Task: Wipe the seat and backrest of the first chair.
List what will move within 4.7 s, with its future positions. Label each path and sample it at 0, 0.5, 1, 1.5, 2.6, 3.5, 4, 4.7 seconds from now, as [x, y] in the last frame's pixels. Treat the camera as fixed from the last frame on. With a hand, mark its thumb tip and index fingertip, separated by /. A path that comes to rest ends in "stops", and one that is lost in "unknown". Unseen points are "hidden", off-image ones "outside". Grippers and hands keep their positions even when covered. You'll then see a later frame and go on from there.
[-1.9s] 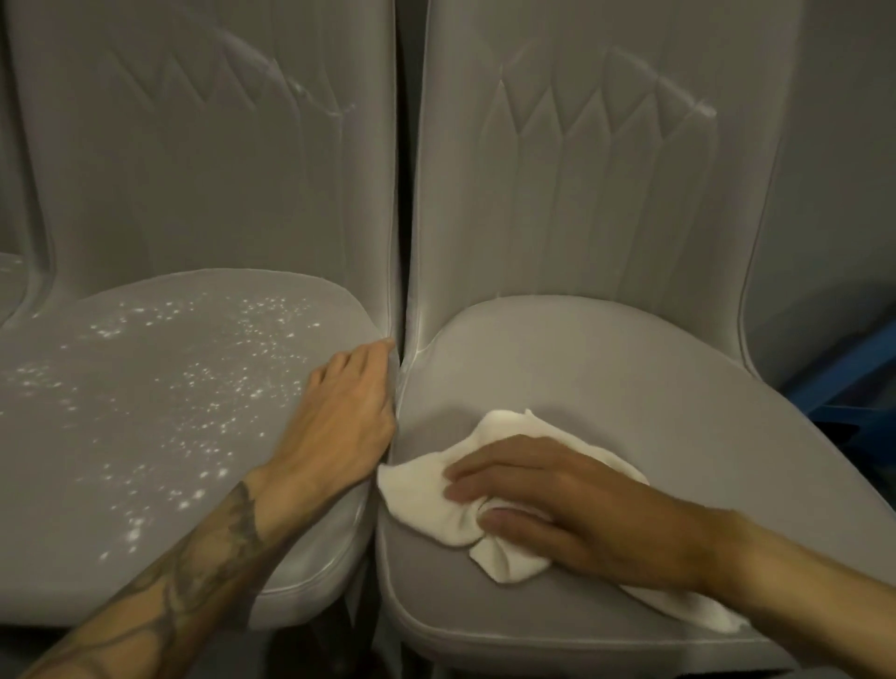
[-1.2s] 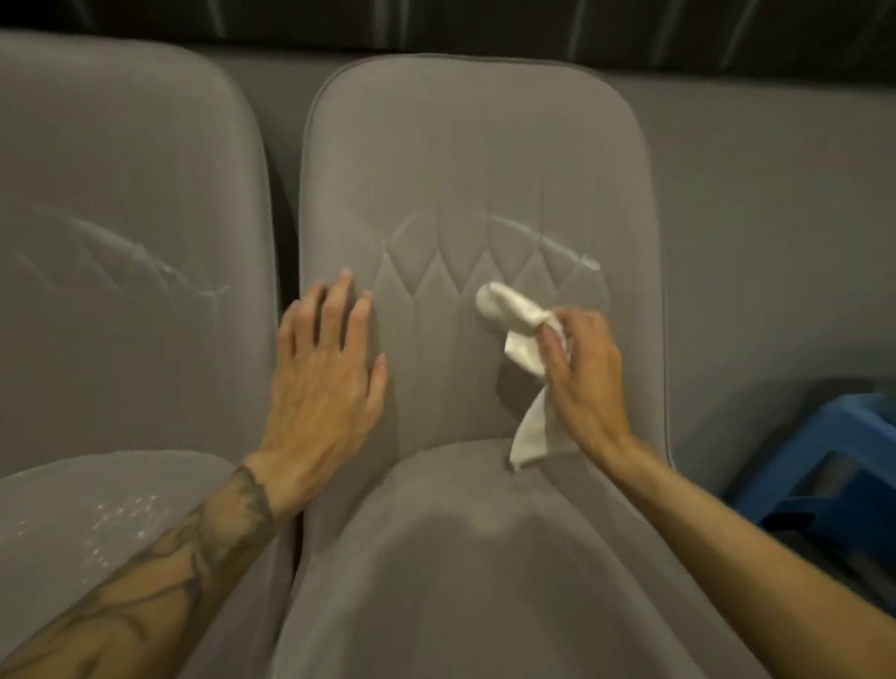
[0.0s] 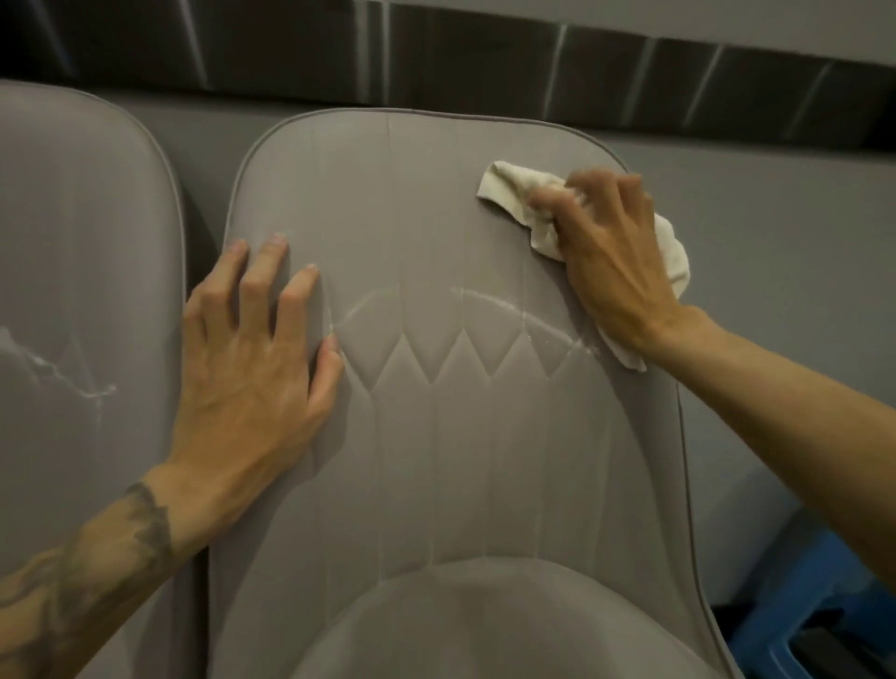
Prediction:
white cleaning cloth: [560, 231] [563, 249] [579, 289] [582, 285] [579, 314] [570, 415] [562, 392] [554, 386]
left hand: [325, 335]/[297, 266] [323, 336]/[296, 269] [322, 335]/[294, 270] [322, 335]/[294, 270] [321, 335]/[294, 272] [318, 346]/[293, 272] [317, 382]/[285, 308] [318, 382]/[285, 310]
right hand: [550, 224]/[536, 190] [545, 267]/[559, 195] [547, 244]/[557, 230] [563, 249]/[577, 231] [542, 268]/[558, 270] [506, 395]/[515, 383] [499, 368]/[504, 355] [513, 345]/[522, 344]

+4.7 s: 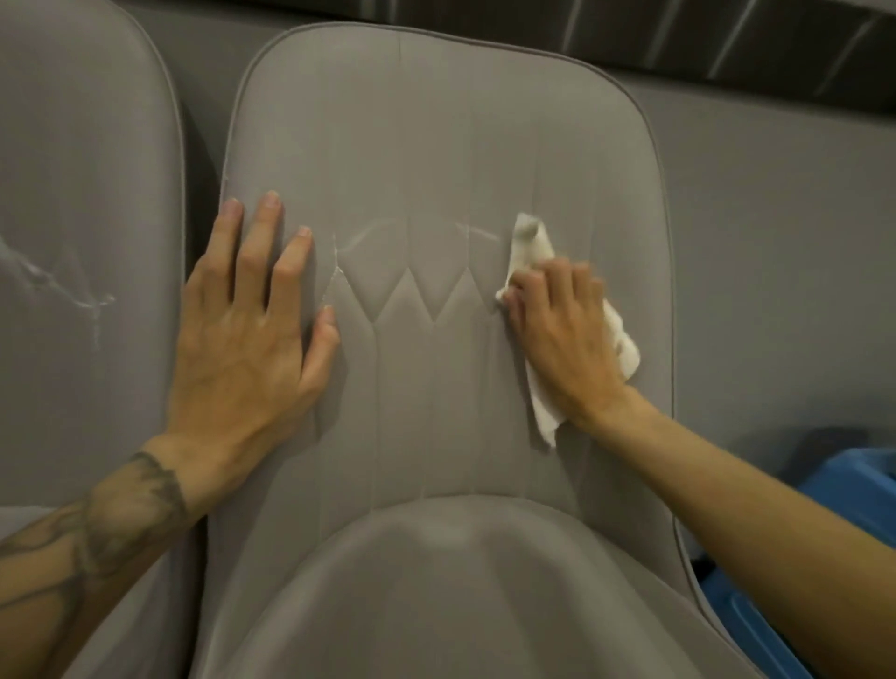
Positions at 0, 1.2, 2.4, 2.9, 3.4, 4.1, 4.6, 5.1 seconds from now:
white cleaning cloth: [553, 329] [532, 234] [458, 291] [469, 403] [451, 436] [462, 193] [442, 149] [420, 156]
right hand: [515, 286]/[524, 286] [500, 179]/[515, 181] [418, 258]/[430, 259] [417, 397]/[429, 386] [400, 435]/[405, 420] [434, 127]/[450, 129] [411, 70]/[431, 70] [382, 86]/[401, 89]

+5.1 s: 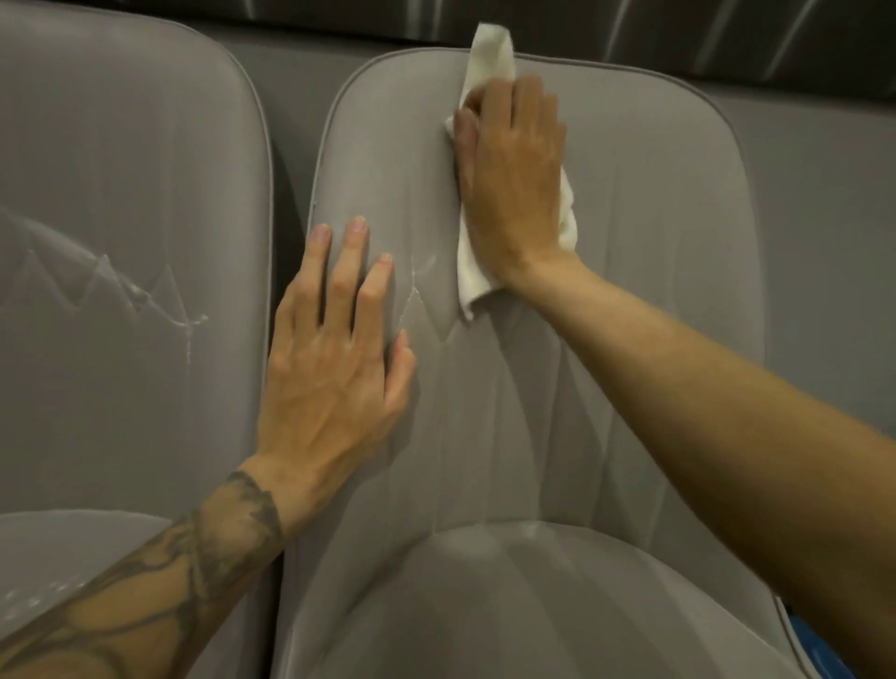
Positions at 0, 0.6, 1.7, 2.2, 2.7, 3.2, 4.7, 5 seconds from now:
white cleaning cloth: [497, 175] [485, 342] [461, 301] [456, 402] [453, 471] [457, 457] [338, 401] [315, 478]
left hand: [391, 329]/[369, 254] [389, 327]/[367, 256] [387, 325]/[366, 251] [381, 324]/[367, 253] [381, 326]/[367, 259] [366, 372]/[358, 291] [270, 633]/[263, 546] [248, 669]/[260, 569]
right hand: [466, 107]/[480, 109] [450, 312]/[460, 304] [427, 262]/[437, 263] [423, 369]/[431, 369] [410, 468]/[416, 452] [418, 437]/[430, 438] [277, 392]/[296, 379] [259, 463]/[265, 432]

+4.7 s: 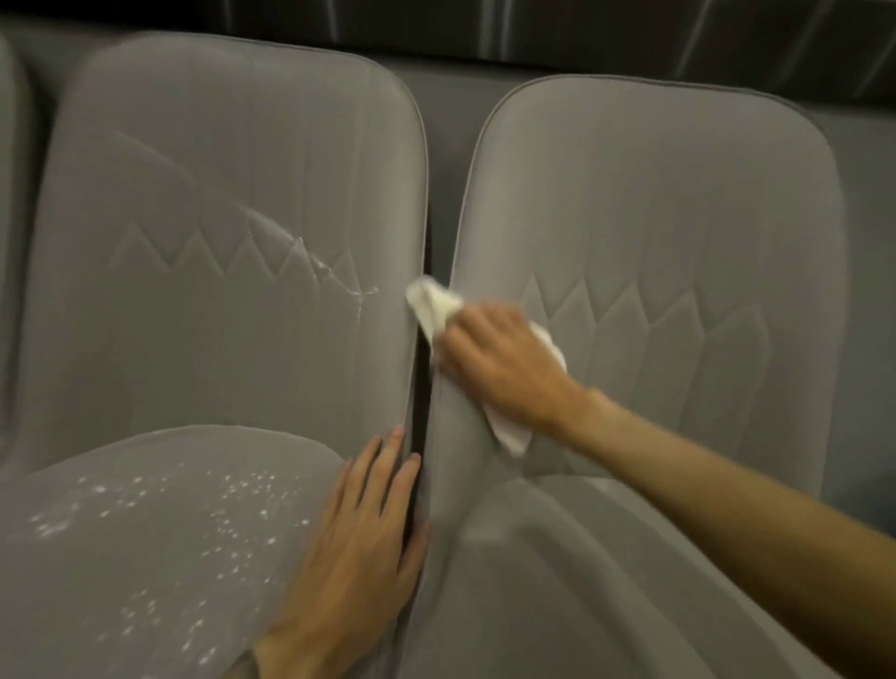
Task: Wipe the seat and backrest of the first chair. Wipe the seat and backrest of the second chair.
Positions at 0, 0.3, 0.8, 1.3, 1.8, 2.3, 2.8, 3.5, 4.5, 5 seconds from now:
white cleaning cloth: [479, 357] [461, 412] [450, 509] [609, 564] [594, 501] [574, 497] [555, 500] [407, 668] [307, 514] [303, 503]
left hand: [422, 519]/[407, 461] [410, 538]/[410, 476] [361, 588]/[369, 544] [391, 589]/[398, 549] [404, 620]/[396, 567] [415, 608]/[396, 555] [415, 617]/[411, 583] [334, 664]/[351, 629] [0, 509]/[25, 498] [9, 505]/[24, 505]
right hand: [437, 346]/[447, 339] [422, 397]/[426, 375] [412, 519]/[423, 517] [591, 529]/[607, 507] [572, 508]/[597, 477] [561, 507]/[560, 480] [533, 527]/[536, 481] [421, 647]/[409, 627] [305, 499]/[328, 486] [295, 470]/[318, 465]

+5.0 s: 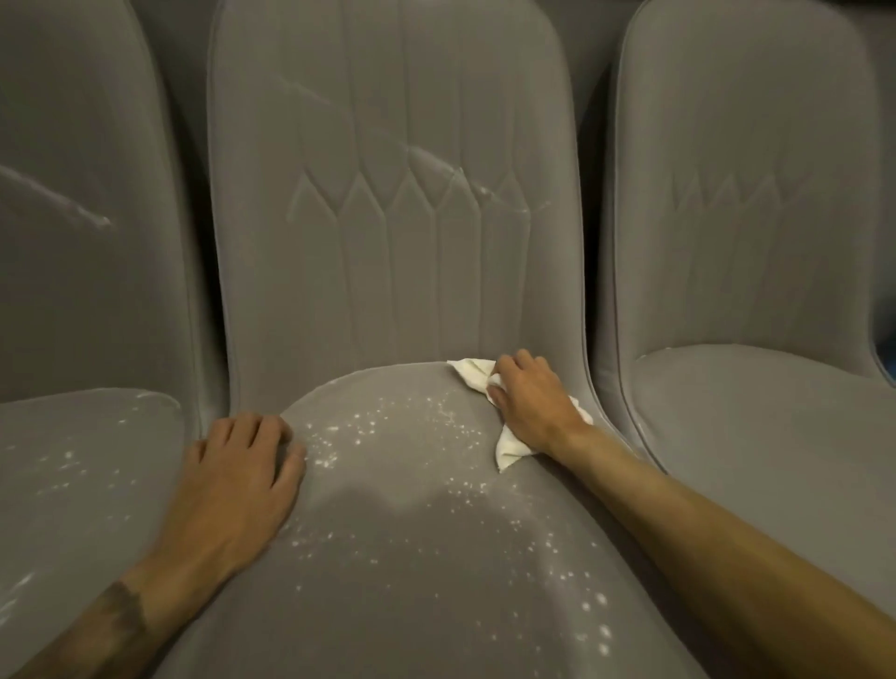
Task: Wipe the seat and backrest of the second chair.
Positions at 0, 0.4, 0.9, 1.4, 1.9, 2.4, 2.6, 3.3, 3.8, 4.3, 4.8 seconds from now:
white cleaning cloth: [504, 406] [504, 411] [500, 400] [483, 410] [484, 446] [521, 452] [518, 432] [558, 440] [540, 491] [547, 558] [599, 553]
right hand: [493, 380]/[501, 374] [496, 390]/[503, 384] [491, 376]/[501, 371] [463, 388]/[470, 382] [470, 435]/[470, 427] [509, 442]/[508, 435] [504, 417]/[506, 411] [549, 422]/[548, 415] [519, 475]/[517, 463] [528, 537]/[522, 523] [574, 524]/[574, 514]

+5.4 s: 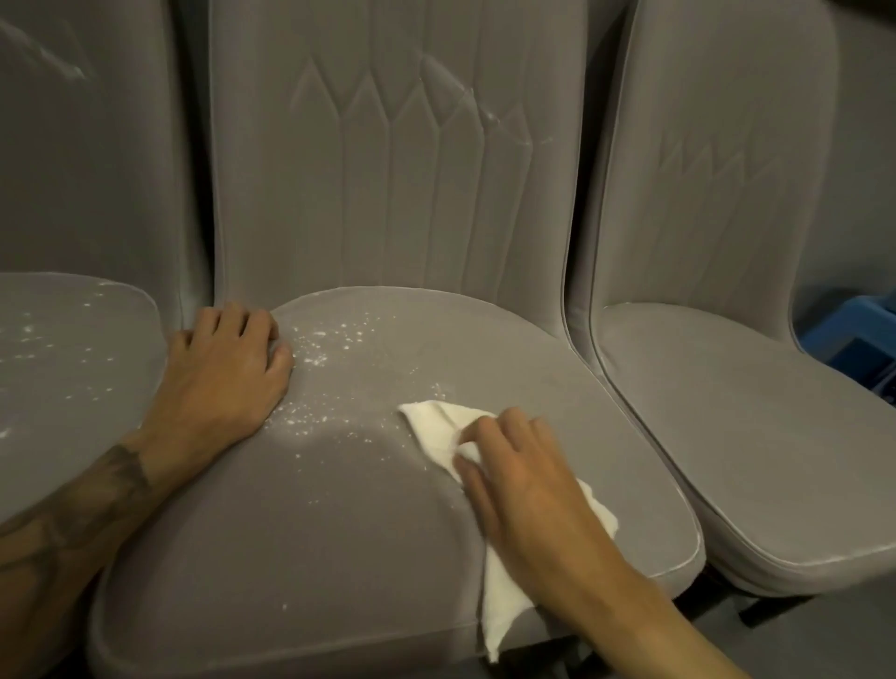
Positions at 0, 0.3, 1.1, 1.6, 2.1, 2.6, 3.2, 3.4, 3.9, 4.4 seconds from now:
white cleaning cloth: [490, 497] [522, 439] [480, 378] [440, 389] [452, 364] [428, 330] [363, 326] [361, 334] [364, 325] [327, 333]
left hand: [279, 343]/[268, 342] [278, 340]/[266, 341] [277, 341]/[267, 340] [279, 342]/[269, 342] [276, 347]/[265, 346] [273, 346]/[266, 347] [264, 344]/[258, 350] [263, 339]/[256, 346] [256, 342]/[259, 352] [198, 369]/[196, 350]
right hand: [457, 457]/[460, 448] [505, 398]/[510, 397] [465, 349]/[477, 346] [427, 369]/[431, 363] [440, 343]/[445, 337] [417, 310]/[425, 306] [346, 301]/[355, 294] [352, 316]/[356, 312] [350, 300]/[355, 296] [301, 302]/[309, 298]

